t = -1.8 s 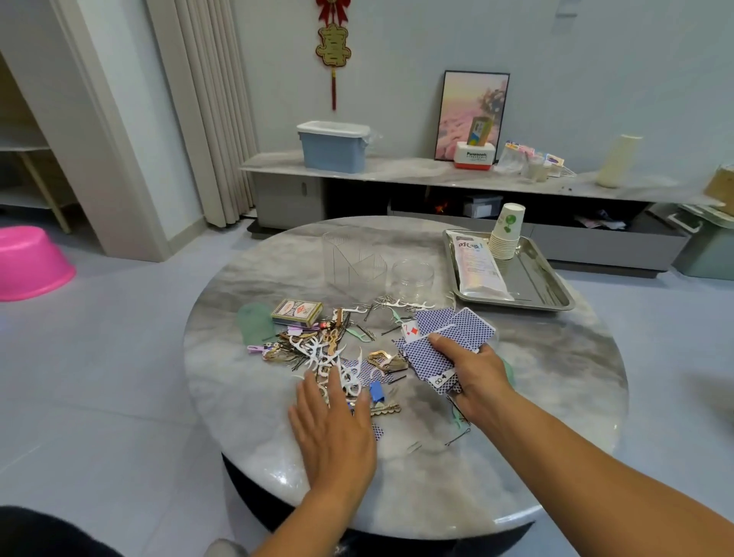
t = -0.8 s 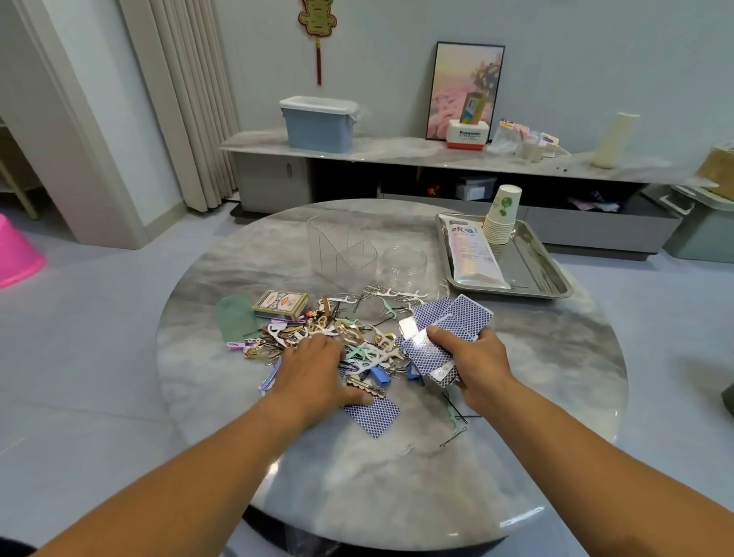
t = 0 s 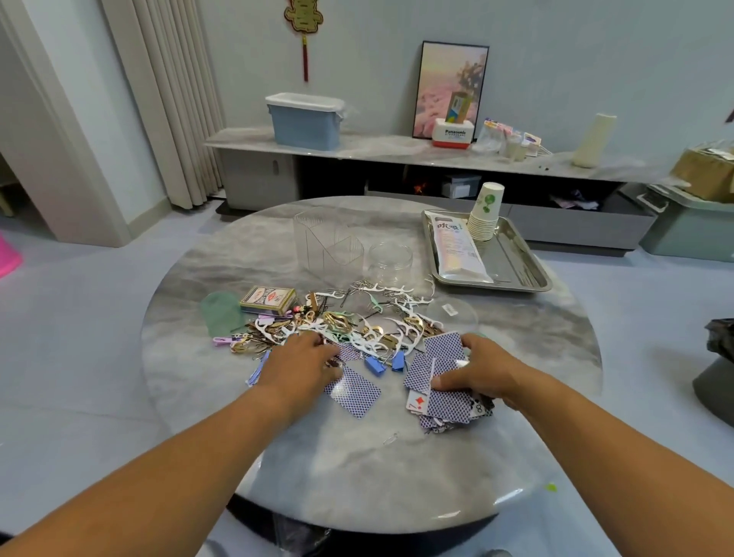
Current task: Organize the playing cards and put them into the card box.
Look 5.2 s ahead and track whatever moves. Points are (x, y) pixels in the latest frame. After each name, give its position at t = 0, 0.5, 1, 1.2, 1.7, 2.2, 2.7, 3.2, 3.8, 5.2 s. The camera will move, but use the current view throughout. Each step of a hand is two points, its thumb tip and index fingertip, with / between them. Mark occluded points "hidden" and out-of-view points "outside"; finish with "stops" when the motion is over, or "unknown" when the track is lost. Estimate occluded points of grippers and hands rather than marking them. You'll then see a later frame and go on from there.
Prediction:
stack of blue-backed playing cards: (443, 385) (413, 358) (413, 358) (413, 358) (413, 358) (413, 358) (413, 358) (413, 358) (413, 358) (457, 378)
blue-backed playing card: (354, 392) (354, 392) (354, 392) (354, 392) (338, 422) (338, 406) (339, 394) (330, 359) (367, 308) hidden
blue-backed playing card: (347, 354) (347, 354) (346, 356) (347, 375) (337, 375) (335, 380) (332, 390) (328, 359) (364, 305) hidden
playing card box: (267, 300) (267, 300) (267, 300) (267, 300) (267, 300) (267, 300) (267, 300) (267, 300) (283, 298) (340, 327)
pile of hair clips and floss picks: (338, 331) (320, 315) stops
left hand: (344, 367)/(340, 345) (346, 346)/(348, 338) (342, 359)/(351, 337) (333, 368)/(348, 353) (336, 385)/(339, 350) (323, 388)/(323, 356) (326, 410)/(332, 366) (319, 366)/(328, 341) (257, 301)/(295, 274) (442, 434)/(424, 382)
right hand: (427, 386)/(447, 345) (364, 373)/(360, 372) (352, 363)/(354, 347) (374, 345)/(366, 339) (341, 446)/(354, 372) (350, 432)/(356, 383) (345, 418)/(365, 388) (352, 375)/(340, 349) (368, 309)/(383, 325) (432, 375)/(470, 376)

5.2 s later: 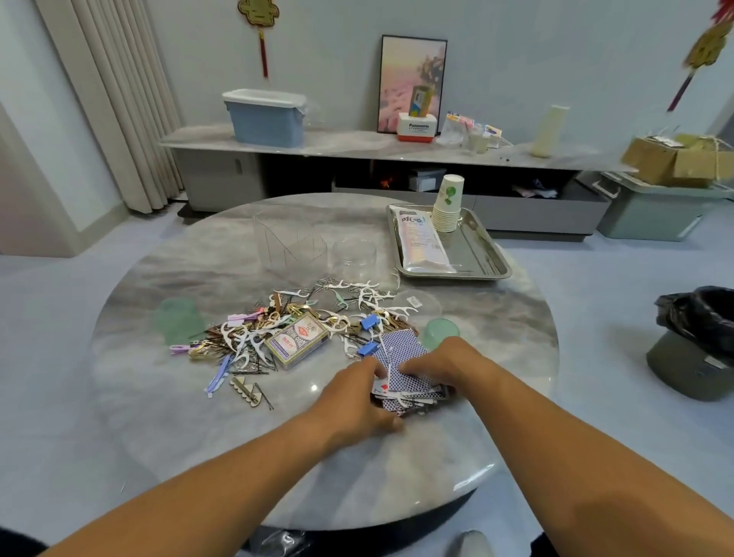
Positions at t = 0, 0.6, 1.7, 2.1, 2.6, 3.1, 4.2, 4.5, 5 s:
stack of blue-backed playing cards: (404, 370) (404, 331) (392, 293) (389, 276) (387, 287) (334, 340) (328, 358) (323, 360) (328, 347)
pile of hair clips and floss picks: (275, 335) (275, 335) (275, 335) (274, 322) (264, 323) (272, 322) stops
left hand: (406, 426)/(388, 375) (392, 400)/(374, 378) (335, 431)/(364, 387) (377, 375)/(376, 338) (320, 301)/(311, 284) (346, 387)/(341, 340) (344, 381)/(335, 344) (354, 380)/(335, 340) (352, 374)/(342, 343)
right hand: (396, 368)/(433, 366) (388, 332)/(407, 338) (381, 298)/(390, 296) (380, 286)/(389, 282) (376, 299)/(384, 297) (340, 364)/(349, 338) (348, 379)/(365, 309) (358, 322)/(344, 348) (377, 326)/(377, 309)

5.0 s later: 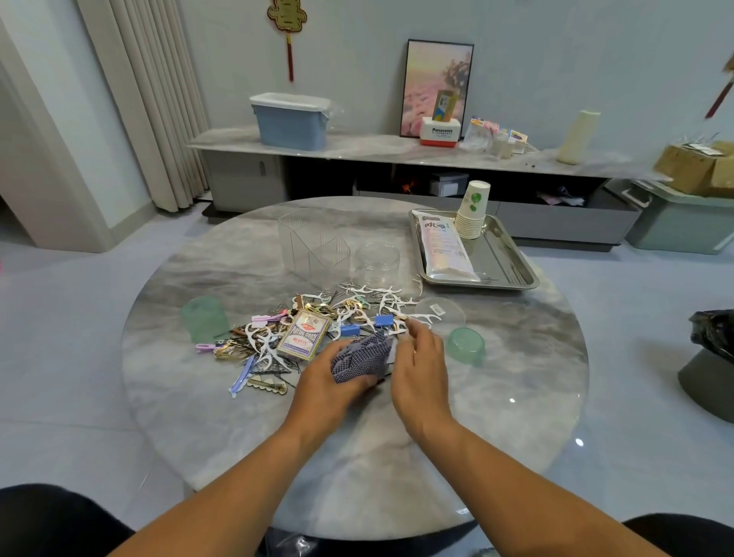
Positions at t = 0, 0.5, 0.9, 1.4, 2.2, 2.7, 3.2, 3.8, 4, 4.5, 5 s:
stack of blue-backed playing cards: (362, 357) (372, 367) (366, 372) (370, 369) (368, 370) (365, 369) (371, 370) (365, 364) (365, 339) (353, 364) (374, 309)
left hand: (375, 381)/(366, 349) (391, 400)/(370, 344) (377, 394)/(369, 361) (391, 403)/(363, 339) (382, 401)/(368, 349) (379, 394)/(369, 351) (385, 402)/(369, 348) (374, 395)/(362, 376) (372, 366)/(358, 329) (371, 393)/(347, 331) (365, 331)/(309, 295)
right hand: (402, 334)/(402, 316) (411, 322)/(388, 349) (419, 352)/(409, 344) (414, 329)/(395, 337) (409, 328)/(396, 336) (394, 322)/(394, 315) (409, 337)/(393, 345) (397, 320)/(392, 316) (387, 310)/(384, 294) (367, 364)/(359, 353) (376, 319)/(384, 313)

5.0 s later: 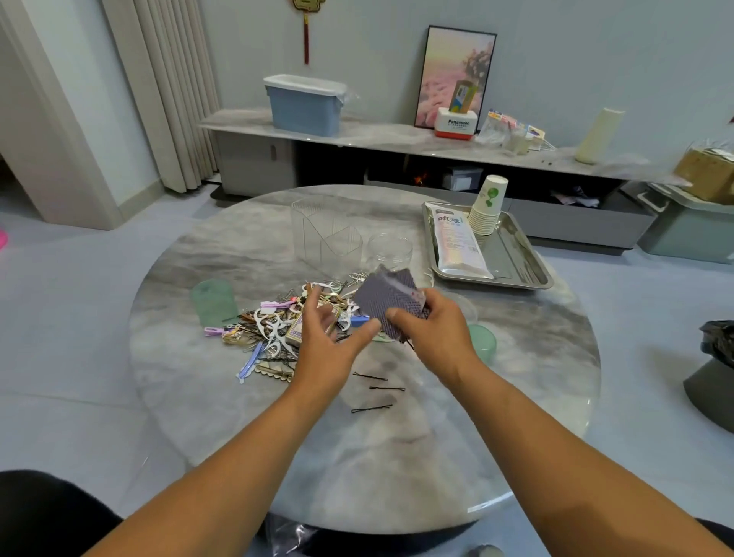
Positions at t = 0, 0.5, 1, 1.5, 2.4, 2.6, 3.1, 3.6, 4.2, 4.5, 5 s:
stack of blue-backed playing cards: (389, 301) (361, 325) (372, 331) (364, 333) (358, 339) (349, 340) (355, 328) (350, 331) (350, 338) (358, 338) (365, 331)
left hand: (379, 324)/(323, 284) (356, 297)/(365, 310) (363, 312)/(380, 310) (369, 316)/(380, 309) (368, 317)/(375, 318) (356, 325)/(356, 303) (345, 288)/(362, 298) (350, 307)/(366, 307) (353, 325)/(366, 317) (367, 324)/(372, 319) (377, 341)/(379, 326)
right hand: (390, 311)/(398, 306) (358, 320)/(353, 325) (379, 313)/(377, 321) (376, 312)/(369, 318) (375, 328)/(371, 324) (404, 322)/(394, 322) (375, 319)/(355, 312) (371, 328)/(371, 318) (404, 318)/(400, 327) (368, 317)/(376, 333) (378, 330)/(389, 336)

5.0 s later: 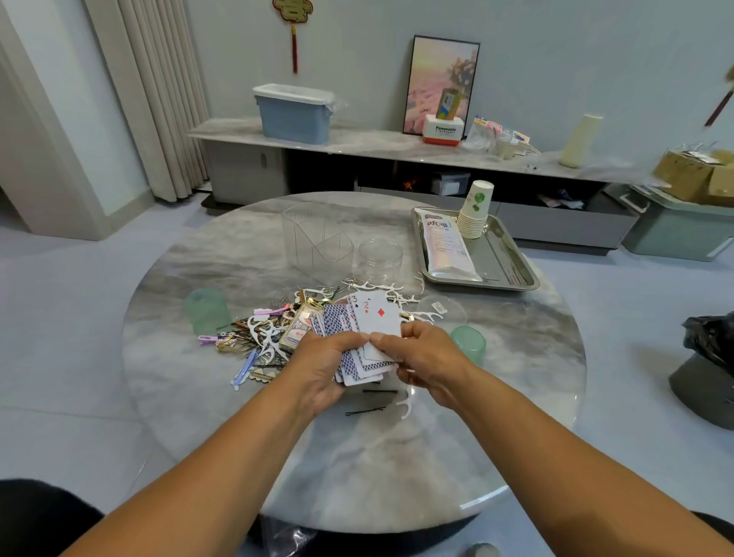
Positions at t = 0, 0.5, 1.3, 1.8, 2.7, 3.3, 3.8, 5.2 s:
stack of blue-backed playing cards: (357, 335) (307, 331) (319, 409) (322, 397) (320, 396) (314, 391) (309, 398) (312, 391)
small bunch of playing cards: hidden hidden (339, 392) (360, 424) (336, 427) stops
left hand: (369, 344)/(371, 330) (314, 330)/(315, 321) (334, 397)/(336, 388) (341, 371)/(335, 376) (335, 389)/(326, 376) (326, 381)/(312, 371) (330, 383)/(322, 372) (325, 384)/(319, 370)
right hand: (370, 334)/(381, 340) (369, 369)/(360, 400) (355, 388)/(352, 394) (381, 384)/(402, 363) (400, 357)/(396, 375) (391, 401)/(397, 409) (365, 382)/(368, 393) (366, 391)/(379, 391)

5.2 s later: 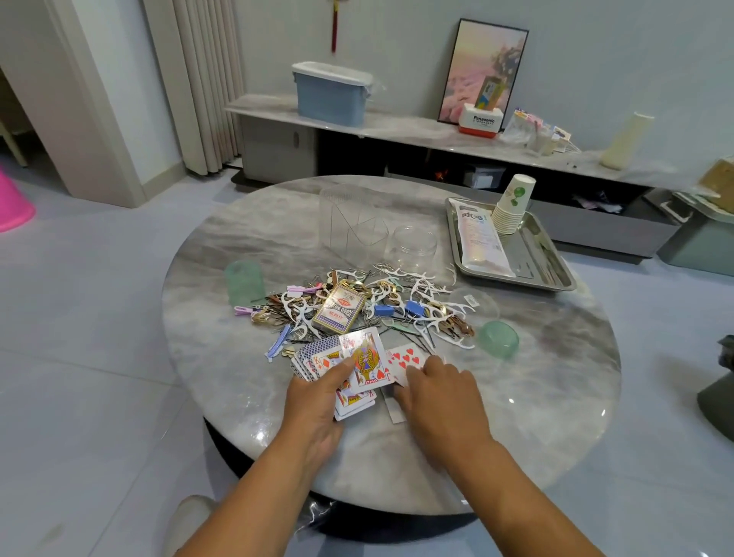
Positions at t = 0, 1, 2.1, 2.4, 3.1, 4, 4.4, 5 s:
right hand: (399, 376)/(410, 377) (409, 368)/(418, 367) (391, 369)/(399, 383) (385, 365)/(397, 378) (414, 364)/(412, 364) (366, 357)/(388, 367) (385, 363)/(387, 377) (412, 358)/(414, 368)

